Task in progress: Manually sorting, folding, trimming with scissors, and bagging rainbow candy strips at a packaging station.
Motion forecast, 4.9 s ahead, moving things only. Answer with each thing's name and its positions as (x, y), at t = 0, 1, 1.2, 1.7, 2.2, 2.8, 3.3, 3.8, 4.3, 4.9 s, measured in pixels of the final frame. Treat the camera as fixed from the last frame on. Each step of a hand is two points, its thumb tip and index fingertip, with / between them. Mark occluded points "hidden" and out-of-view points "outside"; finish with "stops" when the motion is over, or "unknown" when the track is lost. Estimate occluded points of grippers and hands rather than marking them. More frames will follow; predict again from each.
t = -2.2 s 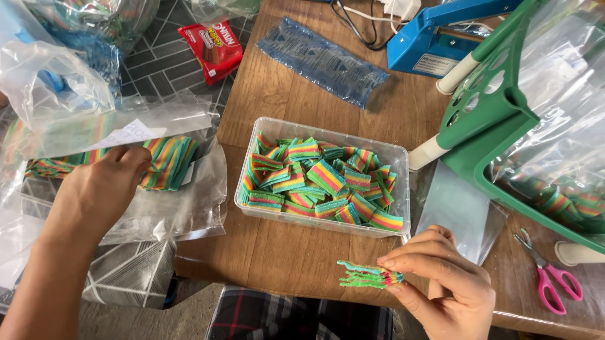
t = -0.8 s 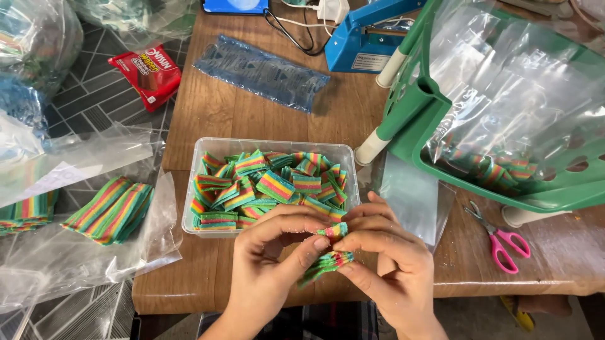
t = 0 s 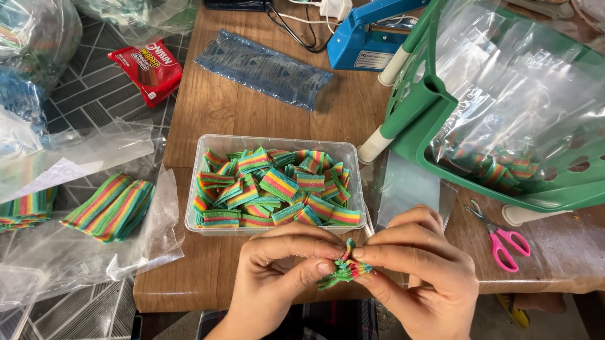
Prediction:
pink-handled scissors: (496, 232) (496, 232) (496, 232) (496, 232) (496, 232) (498, 249) (518, 257) (366, 220) (357, 215) (356, 211)
stack of rainbow candy strips: (345, 269) (362, 270) (364, 267) (363, 244) (314, 212) (283, 181) (300, 184) (313, 187) (319, 192) (320, 193)
left hand: (333, 263)/(341, 255) (350, 293)/(336, 265) (337, 276)/(341, 254) (351, 273)/(374, 265) (315, 236)/(328, 214) (290, 204)/(290, 167) (301, 213)/(312, 176) (312, 214)/(329, 179) (314, 222)/(333, 184) (318, 222)/(337, 184)
right hand: (355, 269)/(361, 249) (382, 266)/(373, 247) (386, 266)/(379, 244) (380, 239)/(382, 225) (488, 229)/(488, 208) (502, 272)/(529, 242) (501, 287)/(535, 262) (375, 268)/(387, 192) (357, 255)/(368, 185) (360, 251)/(361, 184)

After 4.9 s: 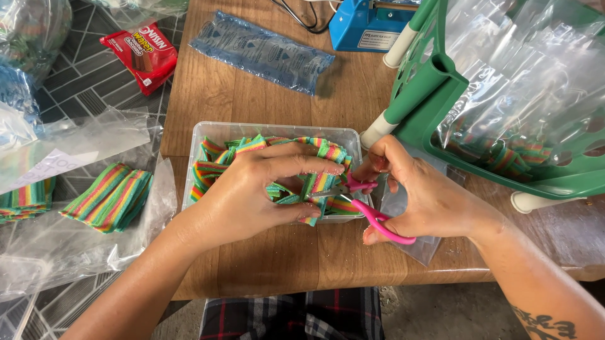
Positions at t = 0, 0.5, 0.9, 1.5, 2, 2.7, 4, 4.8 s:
pink-handled scissors: (359, 201) (356, 202) (357, 206) (359, 205) (368, 210) (492, 214) (479, 218) (477, 217)
left hand: (319, 213)/(339, 172) (314, 210)/(337, 175) (316, 213)/(342, 178) (313, 214)/(342, 180) (297, 219)/(342, 182) (270, 183)/(283, 161) (132, 224)/(117, 188) (101, 207)/(106, 192)
right hand: (363, 241)/(366, 173) (359, 241)/(371, 179) (362, 247)/(371, 184) (360, 241)/(390, 185) (370, 231)/(405, 208) (494, 242)/(520, 218) (473, 216)/(486, 210) (471, 214)/(481, 209)

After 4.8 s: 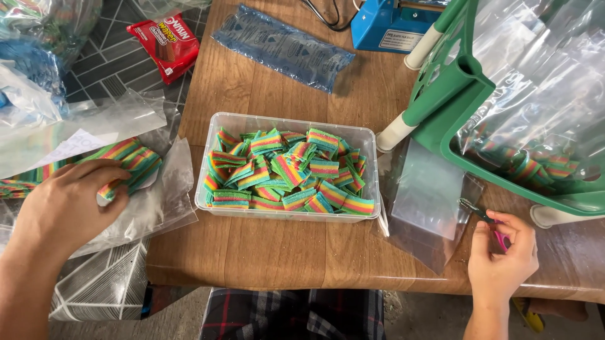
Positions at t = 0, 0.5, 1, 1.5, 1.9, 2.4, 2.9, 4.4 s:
stack of rainbow candy strips: hidden hidden hidden hidden (106, 146) (130, 168) (325, 209) (314, 235)
left hand: (119, 191)/(125, 177) (123, 199)/(122, 161) (122, 181)/(125, 143) (127, 177)/(114, 173) (104, 159)/(87, 157) (125, 187)/(128, 205) (324, 242)/(334, 221) (300, 240)/(329, 218)
right hand: (487, 224)/(498, 219) (486, 223)/(496, 219) (486, 223)/(490, 219) (485, 223)/(485, 220) (484, 224)/(484, 221) (495, 226)/(496, 223) (355, 232)/(353, 211) (346, 279)/(342, 271)

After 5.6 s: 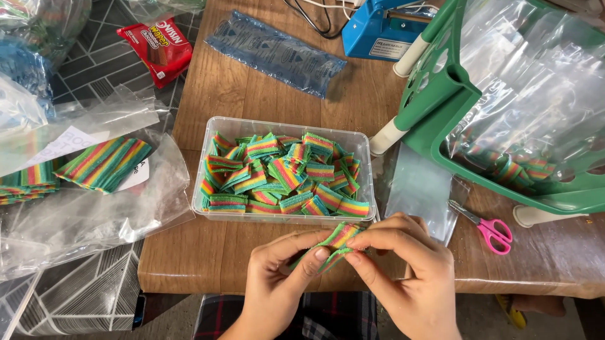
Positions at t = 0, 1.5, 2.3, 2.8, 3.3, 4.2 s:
stack of rainbow candy strips: (336, 244) (347, 248) (340, 264) (337, 302) (345, 303) (329, 183)
left hand: (324, 253)/(333, 235) (328, 269)/(342, 245) (335, 266)/(336, 255) (304, 236)/(305, 236) (317, 234)/(315, 235) (334, 150)/(332, 153)
right hand: (348, 252)/(352, 249) (351, 249)/(354, 245) (347, 265)/(346, 261) (403, 332)/(399, 339) (374, 313)/(375, 310) (348, 152)/(352, 148)

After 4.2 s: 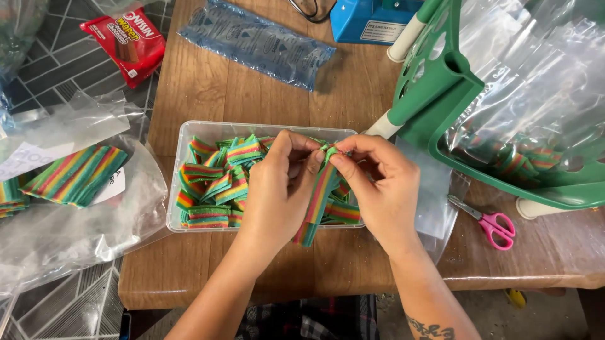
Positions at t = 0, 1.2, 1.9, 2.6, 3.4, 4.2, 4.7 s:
stack of rainbow candy strips: (317, 194) (348, 192) (367, 236) (379, 238) (361, 256) (360, 261) (350, 272)
left hand: (320, 157)/(319, 160) (346, 203)/(344, 191) (359, 262)/(358, 224) (321, 191)/(296, 194) (349, 255)/(356, 243) (350, 265)/(358, 255) (332, 250)/(339, 259)
right hand: (336, 158)/(340, 153) (357, 187)/(367, 180) (383, 229)/(382, 221) (405, 237)/(410, 237) (369, 255)/(382, 245) (371, 259)/(380, 247) (365, 279)/(371, 279)

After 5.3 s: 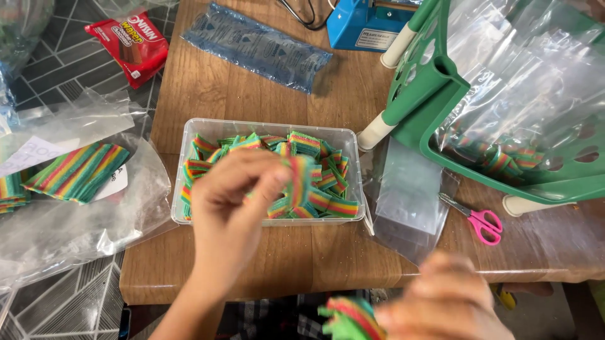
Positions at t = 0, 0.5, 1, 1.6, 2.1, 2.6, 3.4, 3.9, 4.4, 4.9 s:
pink-handled scissors: (475, 217) (475, 217) (475, 217) (475, 217) (475, 217) (475, 217) (484, 229) (503, 245) (462, 250) (375, 248)
stack of rainbow candy strips: (352, 319) (362, 267) (368, 276) (371, 273) (381, 261) (358, 223) (293, 187) (292, 186) (310, 196) (309, 218)
left hand: (284, 173)/(291, 176) (347, 261)/(354, 250) (353, 279)/(359, 266) (348, 294)/(340, 266) (358, 303)/(351, 279) (352, 258)/(368, 236) (297, 212)/(303, 176) (296, 213)/(299, 177) (306, 225)/(317, 188) (305, 249)/(322, 209)
right hand: (398, 335)/(384, 320) (369, 266)/(387, 259) (379, 279)/(384, 244) (393, 276)/(392, 250) (394, 263)/(401, 245) (461, 237)/(471, 202) (480, 243)/(497, 236) (504, 263)/(515, 255) (466, 272)/(467, 246) (391, 311)/(380, 228)

